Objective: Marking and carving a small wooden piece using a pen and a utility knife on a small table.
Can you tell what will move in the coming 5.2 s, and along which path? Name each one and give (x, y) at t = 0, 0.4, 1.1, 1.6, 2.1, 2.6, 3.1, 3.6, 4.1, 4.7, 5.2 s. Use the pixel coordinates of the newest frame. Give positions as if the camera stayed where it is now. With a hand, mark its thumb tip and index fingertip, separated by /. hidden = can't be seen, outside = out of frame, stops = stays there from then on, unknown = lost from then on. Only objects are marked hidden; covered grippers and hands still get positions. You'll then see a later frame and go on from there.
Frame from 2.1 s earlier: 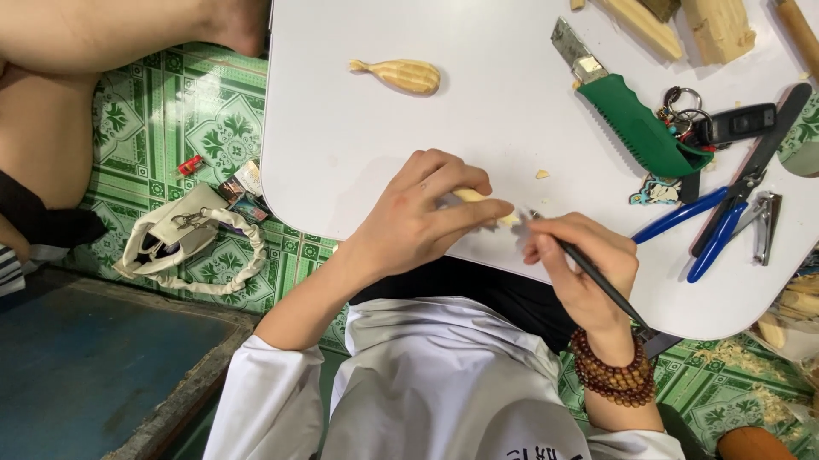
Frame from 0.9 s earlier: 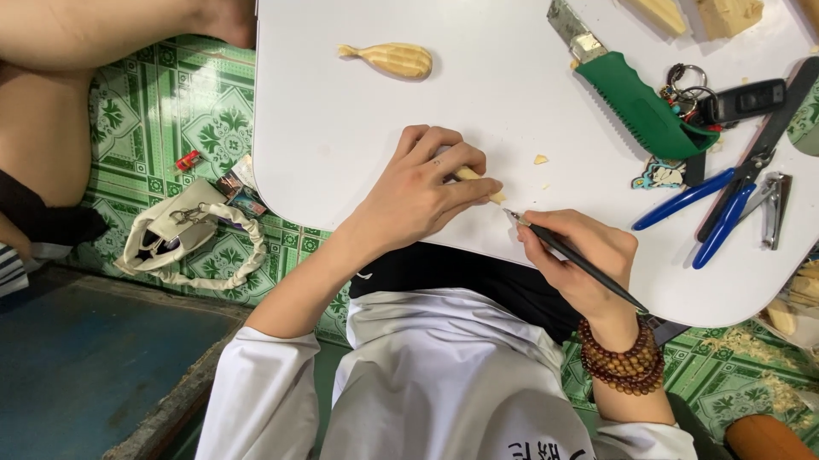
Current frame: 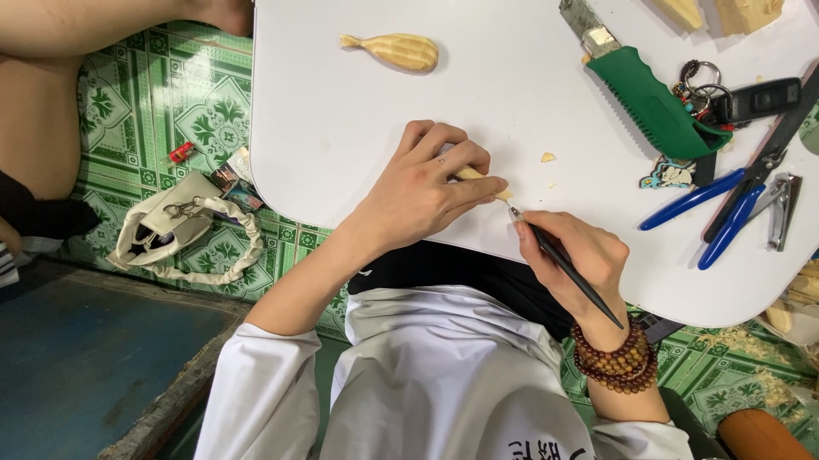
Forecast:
black pen-style carving knife: (566, 266) (552, 270) (567, 271) (624, 279) (628, 272) (625, 312) (628, 309) (642, 306) (642, 306) (658, 300) (590, 267)
small pale wooden carving piece: (477, 179) (478, 180) (473, 177) (491, 241) (504, 262) (491, 257) (497, 257) (507, 254) (507, 252) (511, 258) (485, 198)
left hand: (499, 191)/(496, 184) (497, 190)/(497, 184) (495, 192)/(496, 184) (510, 255)/(513, 244) (518, 269)/(526, 264) (515, 264)/(523, 258) (522, 266)/(527, 258) (527, 263)/(532, 254) (530, 260)/(534, 254) (522, 268)/(530, 259) (500, 207)/(499, 200)
right hand: (520, 220)/(523, 216) (518, 221)/(516, 217) (530, 224)/(531, 218) (536, 259)/(533, 261) (536, 275)/(536, 287) (578, 292)/(563, 276) (575, 289)/(564, 276) (579, 284)/(569, 272) (576, 278)/(567, 270) (600, 259)/(576, 250) (538, 234)/(538, 227)

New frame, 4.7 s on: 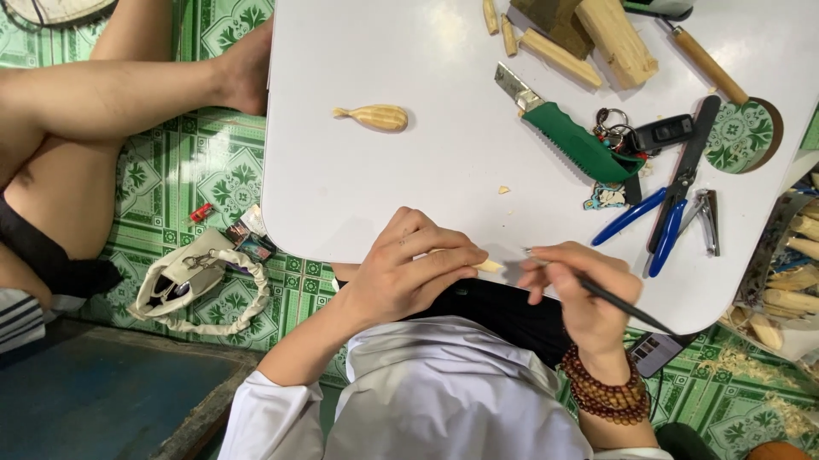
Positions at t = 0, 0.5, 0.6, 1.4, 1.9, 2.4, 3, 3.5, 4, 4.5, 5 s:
black pen-style carving knife: (601, 293) (549, 274) (546, 277) (528, 273) (526, 274) (535, 261) stops
small pale wooden carving piece: (468, 259) (452, 221) (453, 221) (445, 217) stops
left hand: (479, 268)/(483, 259) (465, 227)/(465, 222) (465, 227)/(463, 222) (463, 225)/(461, 219) (462, 226)/(462, 220) (460, 225)/(461, 222) stops
right hand: (550, 263)/(532, 259) (502, 251)/(502, 245) (500, 249)/(498, 243) (489, 245)/(489, 239) (484, 243)/(485, 238) (483, 237)/(484, 235) (484, 235)/(486, 233) (486, 238)/(488, 233) (487, 237)/(486, 231) (485, 236)/(485, 234) (487, 234)/(492, 232)

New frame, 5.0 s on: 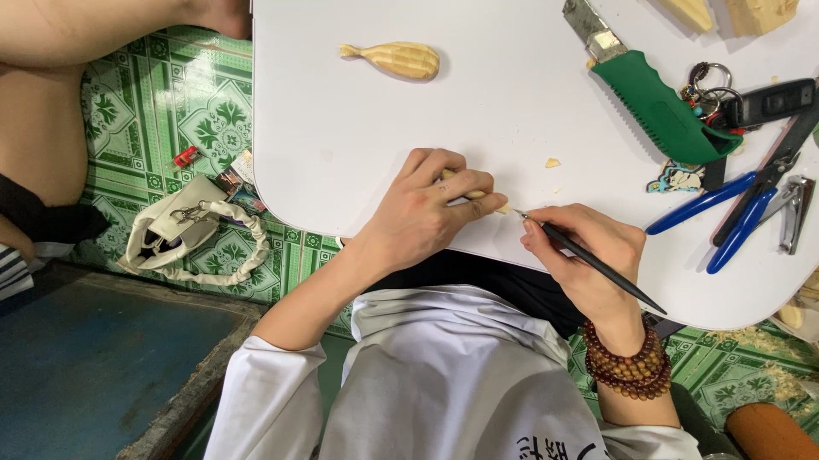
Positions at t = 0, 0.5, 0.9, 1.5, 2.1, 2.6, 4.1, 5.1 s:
black pen-style carving knife: (589, 258) (577, 260) (571, 263) (570, 262) (602, 260) (618, 281) (563, 261) (558, 263)
small pale wooden carving piece: (475, 194) (472, 193) (472, 194) (472, 193) (475, 213) (500, 244) (514, 159) (513, 159)
left hand: (493, 201)/(493, 200) (492, 202)/(493, 199) (492, 201)/(491, 200) (485, 199)/(490, 200) (491, 223)/(496, 214) (508, 251)/(519, 232) (508, 178)/(520, 173) (507, 176)/(521, 171)
right hand: (527, 219)/(533, 217) (522, 222)/(525, 217) (515, 222)/(514, 216) (512, 221)/(508, 217) (545, 217)/(534, 218) (539, 248)/(534, 245) (524, 216)/(525, 204) (522, 212)/(518, 200)

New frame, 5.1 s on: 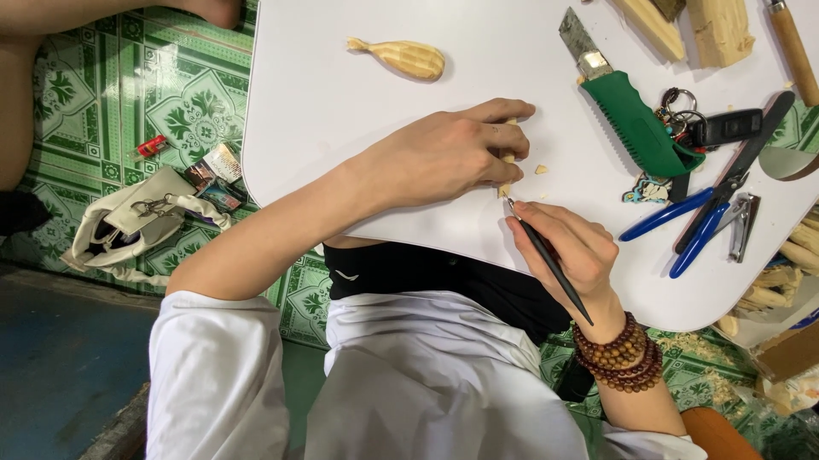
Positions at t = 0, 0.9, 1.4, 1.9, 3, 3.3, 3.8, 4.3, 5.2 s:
right hand: (515, 212)/(513, 201) (509, 212)/(507, 214) (514, 213)/(510, 211) (512, 212)/(509, 210) (514, 213)/(513, 225) (514, 213)/(515, 227) (522, 215)/(524, 216) (516, 215)/(518, 215) (519, 213)/(518, 226)

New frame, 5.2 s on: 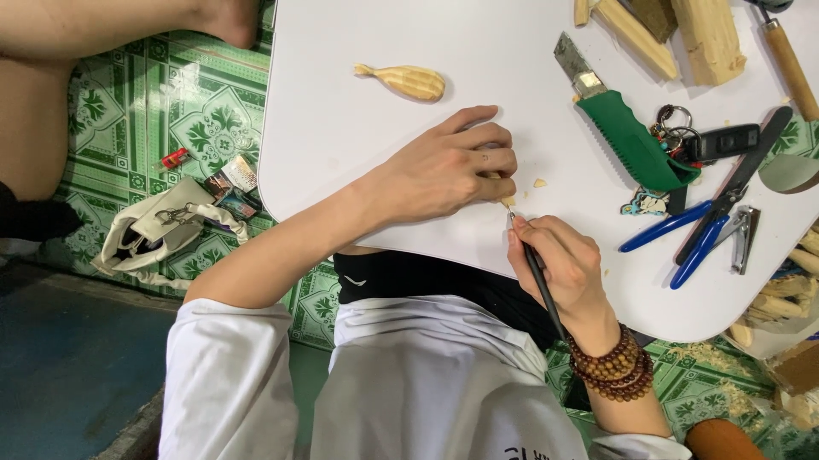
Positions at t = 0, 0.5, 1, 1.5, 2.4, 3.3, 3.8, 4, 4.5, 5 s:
black pen-style carving knife: (537, 275) (539, 275) (568, 271) (621, 311) (588, 288) (573, 279) (575, 279) (571, 279) (559, 283) (569, 279)
small pale wooden carving piece: (496, 181) (497, 179) (497, 175) (514, 243) (489, 209) (489, 208) (488, 205) (489, 206) (489, 207) (486, 214)
left hand: (504, 194)/(510, 185) (503, 193)/(512, 183) (507, 196)/(513, 181) (512, 242)/(520, 237) (506, 223)/(504, 216) (499, 216)/(500, 215) (499, 214)/(501, 211) (498, 216)/(501, 212) (497, 216)/(503, 212) (491, 218)/(496, 221)
right hand: (515, 225)/(514, 238) (514, 226)/(514, 238) (544, 222)/(531, 218) (573, 270)/(564, 259) (533, 245)/(534, 242) (526, 238)/(529, 236) (524, 240)/(527, 235) (522, 238)/(525, 234) (511, 236)/(511, 234) (519, 239)/(523, 237)

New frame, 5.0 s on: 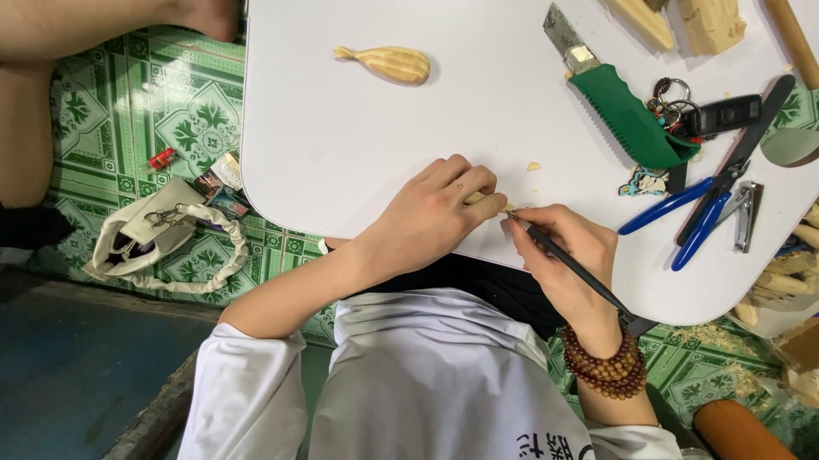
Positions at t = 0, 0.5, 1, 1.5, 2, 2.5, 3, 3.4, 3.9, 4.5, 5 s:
black pen-style carving knife: (569, 263) (580, 254) (587, 249) (588, 249) (588, 246) (592, 245) (603, 264) (598, 296) (589, 317) (586, 319) (583, 313)
small pale wooden carving piece: (481, 199) (476, 199) (481, 199) (486, 205) (486, 208) (478, 209) (475, 201) (485, 224) (500, 246) stops
left hand: (486, 203)/(491, 206) (490, 203)/(488, 210) (490, 197)/(489, 207) (495, 204)/(486, 210) (496, 210)/(484, 211) (486, 212)/(480, 209) (491, 211)/(491, 198) (494, 230)/(506, 212) (518, 258)/(519, 241) stops
right hand: (516, 224)/(520, 222) (518, 218)/(521, 219) (519, 215)/(524, 220) (523, 216)/(525, 224) (521, 215)/(523, 223) (526, 216)/(527, 223) (546, 228)/(546, 222) (542, 261)/(551, 248) (538, 266)/(551, 257) stops

